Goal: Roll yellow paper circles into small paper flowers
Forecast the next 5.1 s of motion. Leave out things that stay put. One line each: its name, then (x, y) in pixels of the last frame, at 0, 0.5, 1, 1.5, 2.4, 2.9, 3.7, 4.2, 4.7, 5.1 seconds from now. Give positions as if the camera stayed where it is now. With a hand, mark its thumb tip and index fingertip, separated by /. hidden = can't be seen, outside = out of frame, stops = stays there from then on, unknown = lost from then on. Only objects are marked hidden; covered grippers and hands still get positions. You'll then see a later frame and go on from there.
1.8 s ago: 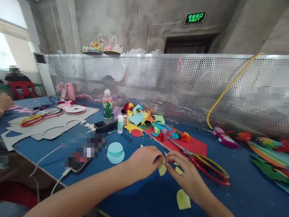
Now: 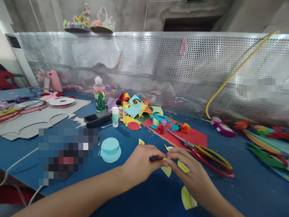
folded yellow paper piece: (167, 169) (166, 163) (165, 169) (169, 166) (162, 189) (162, 188) (162, 189) (163, 188) (160, 189) (166, 164)
left hand: (169, 162)/(168, 162) (164, 156)/(168, 164) (168, 165)/(165, 166) (171, 161)/(167, 159) (164, 186)/(164, 173) (162, 181)/(162, 183) (160, 181)/(162, 188) (160, 182)/(161, 186) (160, 173)/(160, 181) (165, 160)/(166, 164)
right hand: (169, 159)/(167, 163) (172, 157)/(170, 159) (168, 165)/(167, 164) (173, 160)/(171, 162) (165, 177)/(164, 180) (165, 179)/(161, 179) (167, 179)/(164, 182) (172, 180)/(173, 186) (169, 178)/(166, 180) (174, 161)/(170, 161)

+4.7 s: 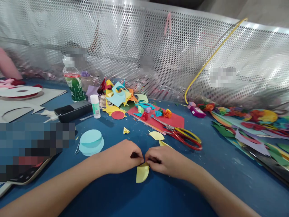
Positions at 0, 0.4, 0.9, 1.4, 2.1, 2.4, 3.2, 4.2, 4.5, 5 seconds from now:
folded yellow paper piece: (142, 173) (148, 150) (148, 149) (150, 149) (150, 148) (150, 148) (148, 147) (149, 147) (150, 141) (150, 139)
left hand: (142, 159)/(143, 166) (146, 147)/(148, 150) (149, 146)/(151, 149) (149, 145)/(152, 149) (148, 147)/(154, 148) (148, 145)/(151, 147) (149, 151)/(146, 151) (148, 148)/(144, 148) (152, 147)/(148, 137) (149, 145)/(148, 142)
right hand: (151, 161)/(148, 163) (155, 145)/(151, 146) (153, 147)/(150, 146) (153, 145)/(151, 145) (152, 146)/(150, 147) (153, 146)/(151, 147) (152, 148)/(149, 150) (154, 149)/(149, 144) (153, 143)/(152, 151) (154, 145)/(150, 146)

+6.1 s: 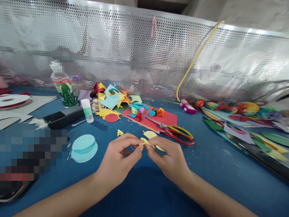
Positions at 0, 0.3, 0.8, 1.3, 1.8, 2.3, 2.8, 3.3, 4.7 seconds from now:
folded yellow paper piece: (144, 142) (145, 143) (143, 146) (140, 145) (134, 166) (135, 166) (136, 167) (136, 167) (141, 151)
left hand: (142, 147)/(146, 148) (143, 148)/(146, 147) (144, 148)/(139, 150) (138, 138)/(135, 138) (137, 156)/(136, 160) (135, 159)/(135, 161) (135, 160)/(135, 166) (135, 160)/(133, 164) (140, 146)/(144, 149)
right hand: (147, 146)/(146, 149) (147, 146)/(144, 150) (146, 155)/(142, 154) (143, 150)/(140, 144) (138, 158)/(137, 160) (140, 159)/(136, 158) (143, 161)/(137, 162) (144, 161)/(139, 163) (145, 145)/(141, 146)

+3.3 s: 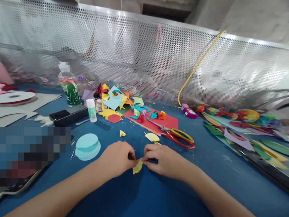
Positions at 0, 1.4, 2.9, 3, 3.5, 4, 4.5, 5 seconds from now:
folded yellow paper piece: (138, 167) (144, 151) (146, 145) (146, 146) (145, 146) (146, 146) (144, 145) (143, 148)
left hand: (137, 160)/(136, 164) (144, 147)/(147, 150) (145, 143)/(149, 145) (145, 144)/(148, 146) (144, 144)/(145, 146) (146, 150)/(148, 153) (143, 147)/(146, 141) (143, 148)/(143, 147)
right hand: (146, 162)/(141, 164) (148, 146)/(145, 146) (149, 145)/(146, 146) (149, 145)/(146, 147) (149, 146)/(146, 147) (149, 146)/(146, 150) (149, 144)/(147, 146) (147, 147)/(145, 148)

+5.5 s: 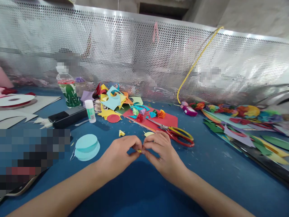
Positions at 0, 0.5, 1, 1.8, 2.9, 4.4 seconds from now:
folded yellow paper piece: (140, 151) (141, 141) (132, 128) (122, 130) stops
folded yellow paper piece: (149, 134) (149, 134) (149, 134) (144, 140) (136, 163) (137, 161)
left hand: (137, 150)/(139, 150) (138, 141)/(141, 141) (130, 128)/(131, 124) (142, 145)/(142, 135) (136, 155)/(140, 159) (134, 157)/(131, 165)
right hand: (143, 149)/(142, 151) (153, 141)/(144, 135) (148, 141)/(144, 135) (143, 145)/(143, 137) (143, 156)/(141, 157) (148, 158)/(144, 162)

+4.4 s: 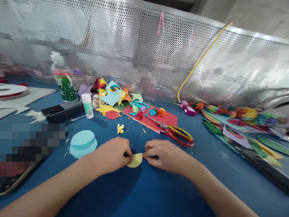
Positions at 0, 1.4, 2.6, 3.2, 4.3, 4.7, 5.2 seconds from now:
folded yellow paper piece: (135, 160) (140, 153) (143, 144) (142, 144) (143, 147) (144, 150) (141, 148)
left hand: (132, 155)/(129, 164) (142, 146)/(142, 148) (143, 144)/(145, 149) (140, 144)/(144, 144) (142, 145)/(143, 148) (143, 150)/(141, 152) (141, 152)/(137, 155)
right hand: (147, 157)/(142, 161) (145, 142)/(142, 144) (147, 144)/(143, 145) (147, 146)/(146, 149) (148, 144)/(146, 147) (145, 148)/(144, 153) (144, 152)/(143, 154)

